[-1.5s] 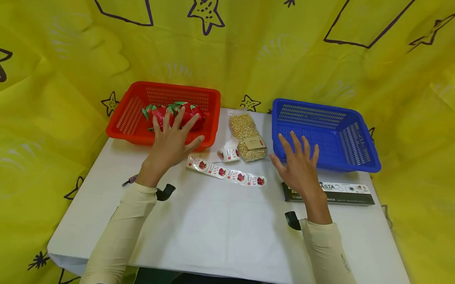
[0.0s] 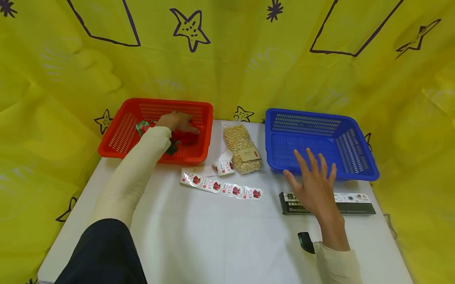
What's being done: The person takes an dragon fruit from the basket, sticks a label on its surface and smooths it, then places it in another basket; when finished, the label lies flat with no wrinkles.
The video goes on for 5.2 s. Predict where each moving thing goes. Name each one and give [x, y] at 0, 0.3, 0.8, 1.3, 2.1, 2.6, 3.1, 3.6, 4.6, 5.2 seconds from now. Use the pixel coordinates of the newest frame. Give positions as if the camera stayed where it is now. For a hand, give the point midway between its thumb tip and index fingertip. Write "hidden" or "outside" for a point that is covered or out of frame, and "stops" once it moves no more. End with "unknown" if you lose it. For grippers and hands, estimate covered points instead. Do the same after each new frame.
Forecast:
red dragon fruit: [185, 132] [185, 132] [185, 132] [185, 132] [191, 119] [214, 173] [212, 198] [210, 195] [207, 194] [206, 194]
white dragon fruit sticker label: [253, 193] [253, 193] [253, 193] [253, 193] [253, 193] [253, 193] [253, 193] [253, 193] [246, 193] [244, 195]
left hand: [198, 127] [199, 129] [199, 131] [198, 132] [206, 123] [228, 177] [225, 205] [226, 200] [217, 193] [216, 192]

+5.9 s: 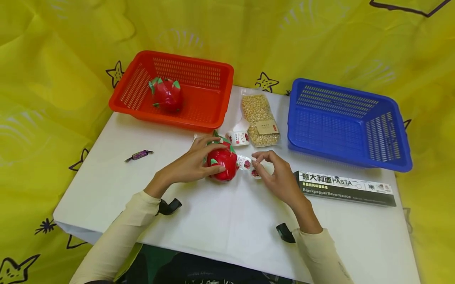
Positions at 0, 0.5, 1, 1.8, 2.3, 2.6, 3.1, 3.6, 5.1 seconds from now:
red dragon fruit: [222, 163] [218, 162] [218, 162] [217, 162] [218, 163] [218, 163] [216, 161] [234, 153] [326, 114]
white dragon fruit sticker label: [255, 168] [229, 166] [228, 166] [226, 166] [226, 166] [226, 165] [225, 162] [245, 155] [328, 110]
left hand: [229, 159] [226, 156] [226, 157] [226, 157] [225, 154] [221, 149] [207, 148] [217, 143] [298, 119]
right hand: [258, 165] [233, 157] [236, 156] [234, 172] [234, 163] [231, 159] [216, 157] [237, 149] [322, 115]

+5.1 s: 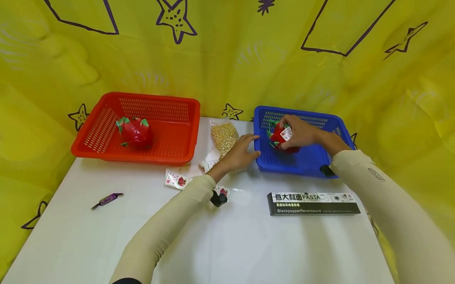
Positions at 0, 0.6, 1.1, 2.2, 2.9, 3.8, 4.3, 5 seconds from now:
red dragon fruit: [286, 137] [280, 145] [278, 147] stops
white dragon fruit sticker label: [287, 133] [277, 142] [272, 145] [275, 150] stops
left hand: [263, 143] [263, 144] [263, 144] [241, 138] [183, 121] [155, 117] [148, 123] [149, 124]
right hand: [284, 138] [276, 147] [271, 149] [273, 138] [209, 138] [191, 142] stops

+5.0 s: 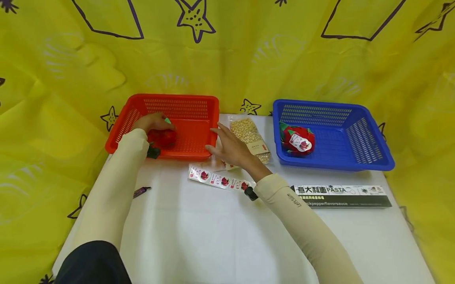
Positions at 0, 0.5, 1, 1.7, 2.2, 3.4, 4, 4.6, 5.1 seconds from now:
red dragon fruit: [162, 134] [161, 135] [161, 131] [170, 127] [184, 158] [211, 198] [209, 196] [213, 191] [213, 189]
left hand: [172, 122] [172, 122] [175, 119] [183, 118] [197, 153] [225, 197] [216, 194] [221, 187] [220, 188]
right hand: [211, 138] [211, 138] [211, 138] [214, 137] [217, 139] [231, 149] [237, 181] [241, 182] [243, 188]

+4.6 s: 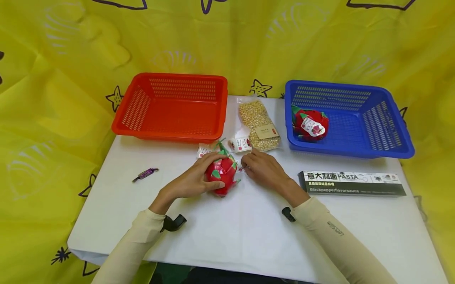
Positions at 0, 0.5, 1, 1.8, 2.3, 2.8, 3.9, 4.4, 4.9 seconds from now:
white dragon fruit sticker label: [242, 166] [250, 171] [239, 175] [226, 183] [227, 184] [229, 182] stops
left hand: [229, 171] [227, 171] [225, 172] [228, 173] [228, 165] [229, 172] [229, 168] [220, 172] [214, 172]
right hand: [249, 166] [251, 172] [245, 170] [231, 172] [236, 176] [236, 182] [235, 179] [228, 172] [221, 168]

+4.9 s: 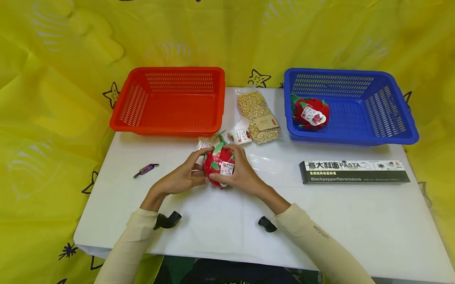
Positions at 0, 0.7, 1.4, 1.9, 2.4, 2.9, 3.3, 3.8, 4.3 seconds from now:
red dragon fruit: [220, 167] [231, 169] [280, 143] [341, 105] [359, 102] [355, 109] [351, 111] stops
white dragon fruit sticker label: [226, 171] [238, 175] [288, 152] [351, 116] [369, 112] [363, 117] [357, 120] [355, 120] [354, 122]
left hand: [214, 165] [224, 170] [251, 139] [289, 130] [298, 130] [298, 113] [298, 101] stops
right hand: [221, 161] [233, 152] [280, 129] [336, 96] [349, 94] [343, 106] [338, 111] stops

